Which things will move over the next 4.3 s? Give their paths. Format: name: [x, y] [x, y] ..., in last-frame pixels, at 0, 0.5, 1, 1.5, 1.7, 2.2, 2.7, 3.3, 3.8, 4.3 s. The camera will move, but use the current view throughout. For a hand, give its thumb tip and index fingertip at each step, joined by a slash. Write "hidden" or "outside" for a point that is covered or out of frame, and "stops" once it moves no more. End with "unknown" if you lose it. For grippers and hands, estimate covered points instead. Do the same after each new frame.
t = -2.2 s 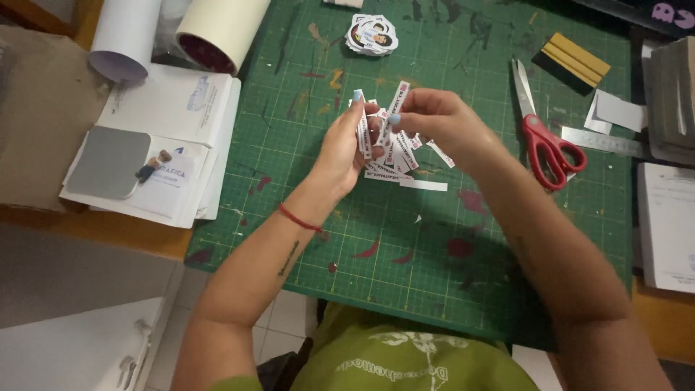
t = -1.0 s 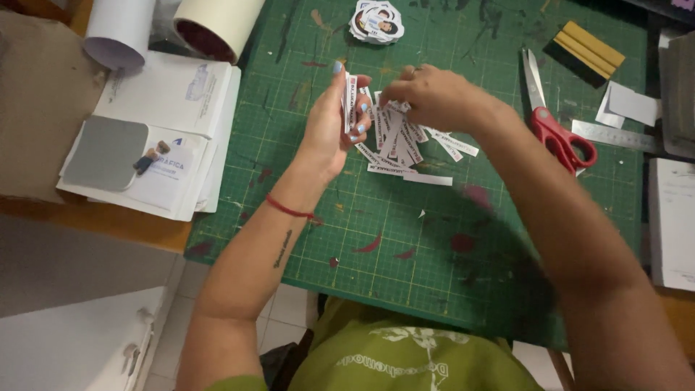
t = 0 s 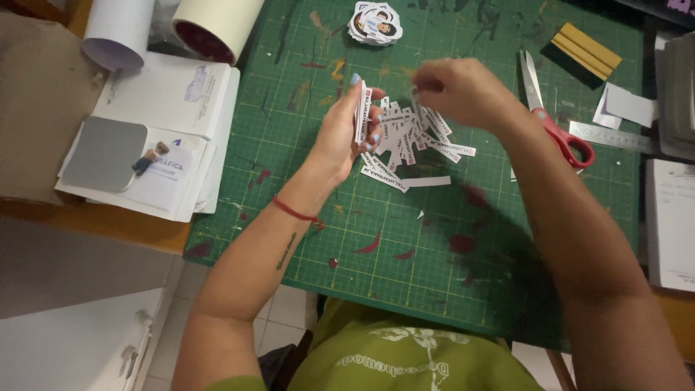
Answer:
stack of white label strips: [362, 114] [367, 123] [349, 104] [330, 92] [331, 93] [340, 98] [367, 118] [375, 124] [351, 100] [351, 101]
white label strip: [417, 106] [376, 114] hidden hidden hidden hidden hidden hidden hidden hidden
white label strip: hidden hidden [365, 103] [365, 103] [365, 103] [370, 104] [401, 98] hidden hidden hidden
left hand: [360, 80]/[383, 97] [360, 85]/[390, 105] [340, 69]/[371, 85] [317, 62]/[351, 71] [318, 62]/[352, 73] [332, 66]/[361, 79] [365, 86]/[393, 104] [363, 80]/[402, 112] [367, 83]/[374, 87] [367, 79]/[376, 88]
right hand: [423, 95]/[418, 98] [386, 106]/[383, 107] [391, 161]/[386, 150] [380, 104]/[368, 81] [374, 100]/[359, 73] [380, 93]/[369, 87] [419, 87]/[412, 78] [415, 84]/[395, 79] [422, 90]/[414, 85] [397, 131]/[403, 122]

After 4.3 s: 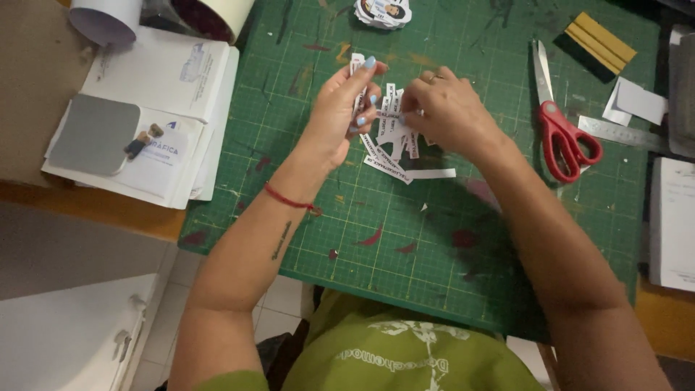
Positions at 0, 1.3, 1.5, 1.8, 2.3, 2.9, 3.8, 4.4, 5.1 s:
stack of white label strips: [357, 87] [363, 100] [363, 100] [364, 101] [360, 100] [353, 93] [353, 91] [355, 91] [377, 105]
white label strip: [395, 114] [379, 94] [374, 97] hidden hidden hidden hidden hidden hidden
left hand: [375, 64]/[383, 74] [345, 59]/[383, 76] [346, 62]/[384, 73] [353, 60]/[381, 75] [350, 62]/[378, 68] [327, 57]/[362, 63] [356, 71]/[363, 59] [351, 57]/[368, 63] [380, 94]/[393, 86]
right hand: [402, 121]/[408, 112] [391, 90]/[378, 85] [387, 95]/[371, 88] [398, 83]/[373, 73] [381, 122]/[375, 107] [398, 81]/[403, 103] [373, 115]/[390, 138] [363, 122]/[383, 132] [379, 148]/[376, 52]

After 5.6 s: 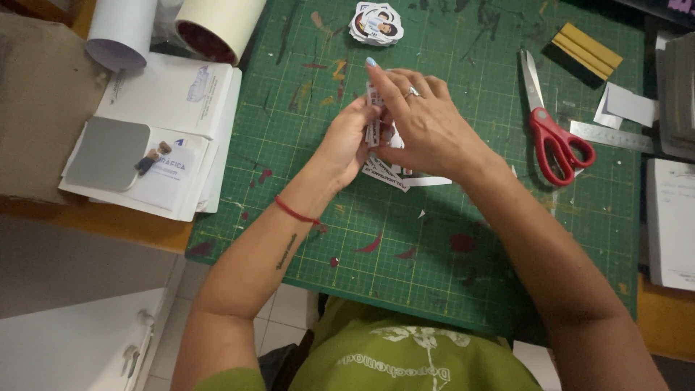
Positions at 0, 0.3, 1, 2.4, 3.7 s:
stack of white label strips: [372, 115] [374, 118] [383, 129] [355, 102] [363, 110]
left hand: [381, 110]/[389, 104] [383, 105]/[395, 97] [396, 119]/[394, 125] [363, 83]/[375, 86] [366, 86]/[383, 97]
right hand: [376, 150]/[369, 66] [377, 149]/[369, 68] [407, 112]/[382, 102] [393, 154]/[397, 147] [430, 95]/[423, 83]

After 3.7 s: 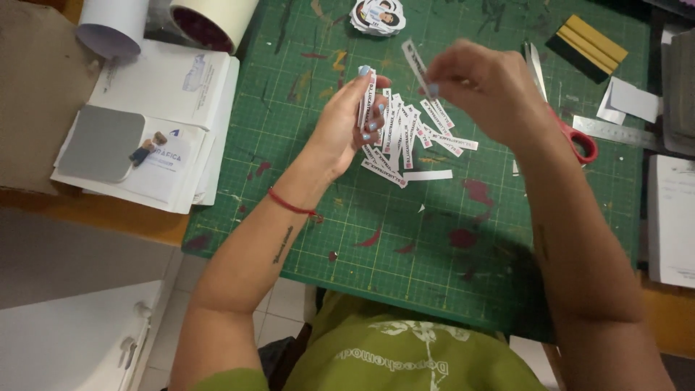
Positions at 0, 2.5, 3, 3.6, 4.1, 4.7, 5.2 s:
stack of white label strips: [367, 101] [241, 152] [289, 125] [367, 96] [386, 94] stops
mate cup with straw: hidden hidden hidden hidden [441, 209] [441, 232] [445, 227]
left hand: [371, 76]/[388, 88] [212, 125]/[253, 131] [269, 98]/[304, 111] [357, 63]/[389, 88] [380, 58]/[409, 85] stops

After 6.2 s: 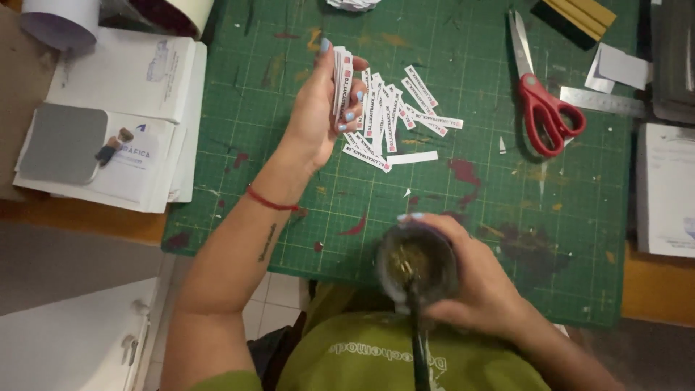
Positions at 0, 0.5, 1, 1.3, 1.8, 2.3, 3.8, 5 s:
stack of white label strips: [341, 88] [336, 78] [336, 81] [339, 79] [337, 79] [337, 80] [327, 74] [351, 97]
mate cup with straw: [417, 266] [437, 324] [428, 340] [425, 343] [413, 275] [406, 255] stops
left hand: [327, 48]/[368, 71] [341, 77]/[361, 58] [339, 69]/[358, 62] [350, 73]/[362, 65] [350, 70]/[364, 66] [346, 68]/[361, 70] [335, 55]/[351, 62] [354, 60]/[379, 89]
right hand: [407, 315]/[414, 217] [433, 375]/[435, 262] outside/[423, 281] outside/[421, 285] [406, 323]/[412, 228] [497, 226]/[456, 158] [383, 134]/[381, 88] [409, 60]/[399, 58]

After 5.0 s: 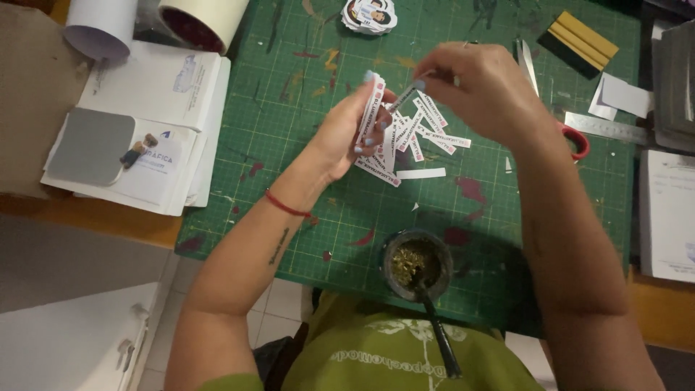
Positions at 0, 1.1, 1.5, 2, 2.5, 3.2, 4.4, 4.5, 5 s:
stack of white label strips: [369, 113] [375, 130] [374, 119] [373, 120] [371, 111] [350, 95] [357, 99] [359, 101] [376, 117]
white label strip: [403, 98] [379, 139] hidden hidden hidden hidden hidden hidden hidden
white label strip: hidden hidden hidden hidden hidden hidden [390, 120] [394, 113] [402, 89]
left hand: [373, 79]/[395, 106] [379, 83]/[394, 129] [369, 78]/[401, 114] [367, 77]/[395, 105] [384, 108]/[384, 104] [364, 80]/[374, 79] [368, 82]/[380, 87] [370, 83]/[380, 88] [380, 88]/[400, 109]
right hand: [426, 81]/[416, 78] [395, 133]/[379, 126] [389, 126]/[384, 67] [370, 155]/[366, 56] [371, 153]/[373, 48] [397, 140]/[395, 112] [400, 126]/[402, 123] [412, 108]/[410, 105] [418, 82]/[407, 70]

